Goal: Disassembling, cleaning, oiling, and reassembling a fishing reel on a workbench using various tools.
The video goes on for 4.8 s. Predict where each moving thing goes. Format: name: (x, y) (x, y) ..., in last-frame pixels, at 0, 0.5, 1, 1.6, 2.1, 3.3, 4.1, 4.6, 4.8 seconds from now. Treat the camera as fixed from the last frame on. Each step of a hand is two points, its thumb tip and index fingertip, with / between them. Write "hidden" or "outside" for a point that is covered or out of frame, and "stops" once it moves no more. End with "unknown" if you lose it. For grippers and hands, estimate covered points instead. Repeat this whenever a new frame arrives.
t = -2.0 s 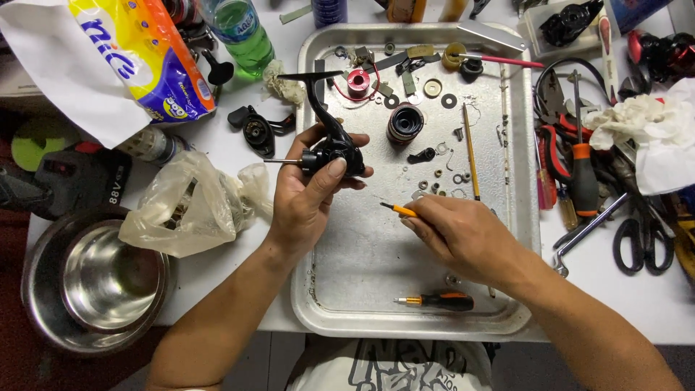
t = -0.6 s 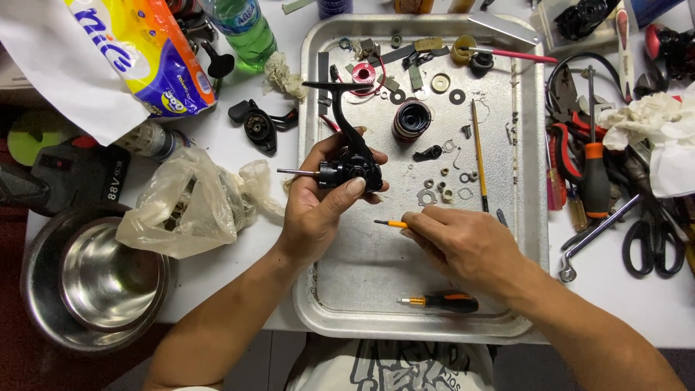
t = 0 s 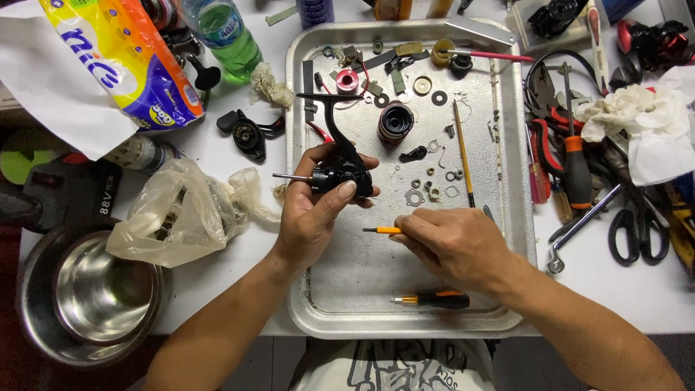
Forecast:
black fishing reel body: (344, 176) (341, 175) (349, 178) (346, 178) (339, 180) (341, 178) (330, 171) (334, 168) (335, 168)
orange screwdriver shaft: (388, 230) (388, 221) (407, 231) (435, 249) (395, 239) hidden (418, 218) (412, 229) (406, 235)
left hand: (349, 188)/(347, 151) (346, 185)/(345, 150) (352, 187)/(350, 149) (358, 183)/(333, 144) (360, 185)/(326, 141) (356, 183)/(322, 141) (346, 175)/(314, 134) (345, 173)/(323, 135) (346, 173)/(326, 134)
right hand: (400, 231)/(402, 234) (401, 230)/(398, 228) (408, 239)/(400, 246) (394, 244)/(378, 234) (396, 245)/(396, 234) (378, 250)/(374, 196) (417, 231)/(443, 227) (449, 240)/(433, 228) (460, 256)/(437, 240)

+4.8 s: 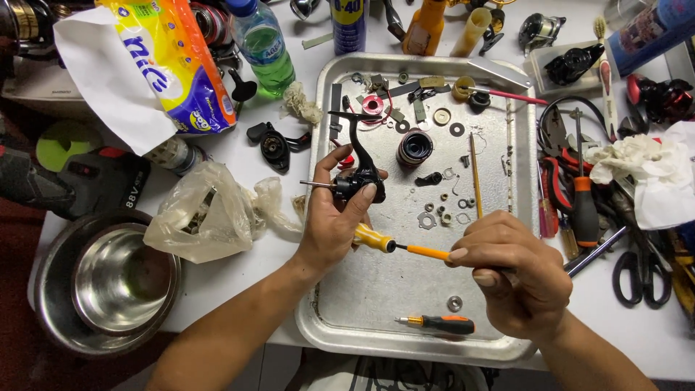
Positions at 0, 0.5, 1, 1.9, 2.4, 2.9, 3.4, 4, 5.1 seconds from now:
black fishing reel body: (359, 185) (361, 184) (363, 185) (369, 190) (361, 192) (362, 194) (363, 196) stops
orange screwdriver shaft: (429, 252) (406, 252) (404, 249) (491, 193) (426, 193) (425, 204) (422, 203) (420, 203) (419, 209)
yellow screwdriver handle: (371, 238) (374, 239) (375, 239) (467, 234) (496, 217) (495, 225) (489, 227) (486, 226) (485, 236)
left hand: (371, 190)/(354, 152) (375, 190)/(353, 150) (379, 193)/(354, 149) (379, 201)/(371, 166) (382, 207)/(367, 172) (385, 206)/(366, 169) (387, 207)/(371, 163) (389, 208)/(375, 166) (392, 211)/(379, 168)
right hand: (480, 276)/(458, 259) (433, 272)/(419, 258) (430, 266)/(414, 255) (466, 244)/(467, 220) (483, 227)/(497, 203) (487, 230)/(497, 215) (482, 232)/(487, 217) (478, 233)/(481, 219) (472, 243)/(483, 219)

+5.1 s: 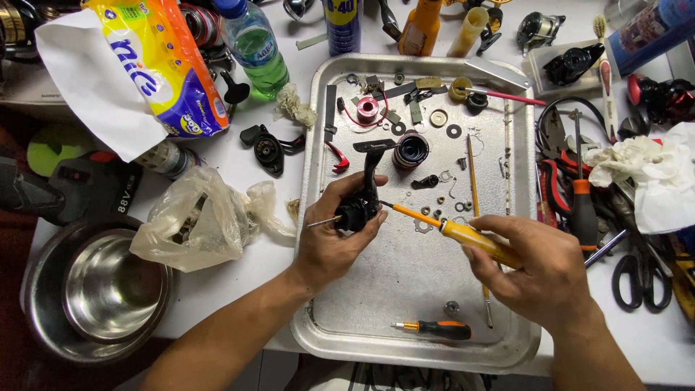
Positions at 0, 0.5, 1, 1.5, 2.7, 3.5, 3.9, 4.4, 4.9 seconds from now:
right hand: (467, 250)/(478, 224) (470, 244)/(483, 225) (471, 255)/(495, 212) (484, 255)/(496, 224) (491, 244)/(500, 221) (488, 244)/(498, 213) (481, 254)/(497, 224) (479, 258)/(500, 225) (479, 261)/(502, 219)

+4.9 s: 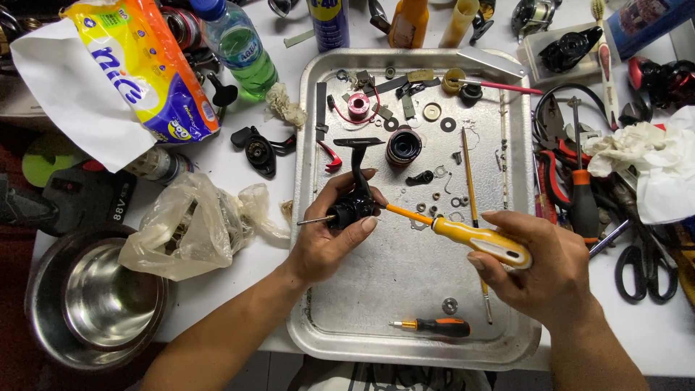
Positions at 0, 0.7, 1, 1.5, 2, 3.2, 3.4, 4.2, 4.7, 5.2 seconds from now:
yellow screwdriver handle: (482, 241) (479, 244) (480, 241) (478, 242) (473, 246) (470, 243) (473, 241) (467, 247) (475, 244) (477, 250)
left hand: (371, 222)/(371, 174) (371, 221)/(371, 173) (372, 222)/(372, 175) (370, 222)/(369, 173) (369, 219)/(369, 170) (368, 220)/(366, 172) (368, 222)/(365, 174) (364, 218)/(365, 170) (358, 214)/(366, 170) (364, 220)/(370, 176)
right hand: (474, 259)/(497, 216) (480, 263)/(504, 231) (483, 260)/(509, 220) (482, 262)/(505, 231) (472, 269)/(499, 253) (478, 264)/(499, 243) (483, 265)/(502, 226) (461, 266)/(477, 235) (477, 258)/(482, 231) (480, 263)/(483, 237)

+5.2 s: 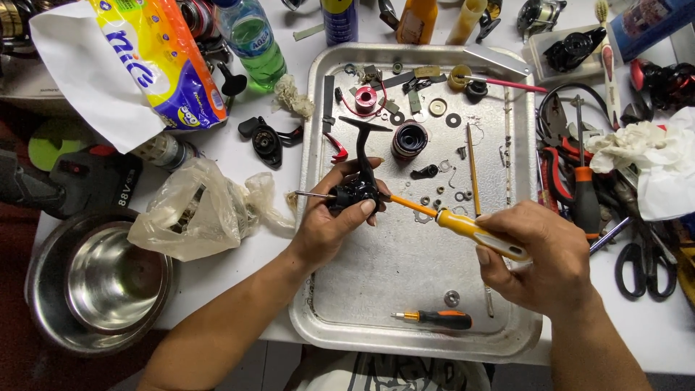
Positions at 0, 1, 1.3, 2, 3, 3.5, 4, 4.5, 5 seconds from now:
yellow screwdriver handle: (481, 236) (481, 239) (480, 238) (472, 234) (452, 231) (457, 226) (475, 235) (462, 232) (458, 232)
left hand: (370, 205)/(376, 164) (374, 208)/(378, 165) (374, 209)/(378, 165) (374, 208)/(375, 163) (373, 214)/(372, 167) (361, 201)/(363, 156) (372, 215)/(371, 165) (377, 217)/(378, 173) (381, 214)/(381, 172)
right hand: (484, 248)/(487, 224) (482, 251)/(486, 226) (480, 253)/(487, 227) (466, 250)/(485, 224) (440, 241)/(462, 225) (449, 232)/(454, 213) (454, 237)/(443, 216) (448, 234)/(438, 215) (441, 237)/(432, 219)

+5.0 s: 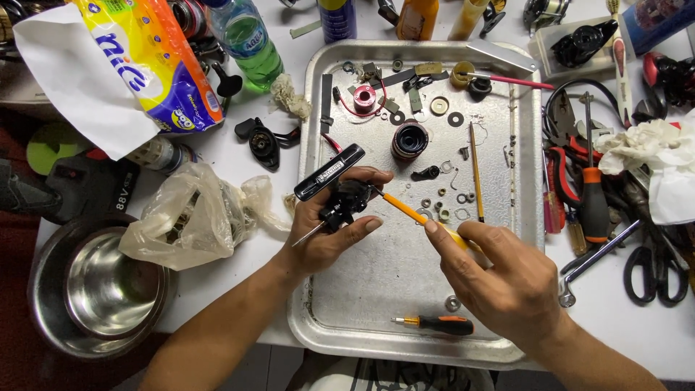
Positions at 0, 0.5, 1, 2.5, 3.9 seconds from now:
black fishing reel body: (346, 201) (346, 201) (346, 201) (354, 209) (358, 213)
right hand: (441, 245)/(432, 227) (443, 243)/(432, 225) (443, 244)/(432, 226) (439, 251)/(430, 228) (429, 255)/(420, 229)

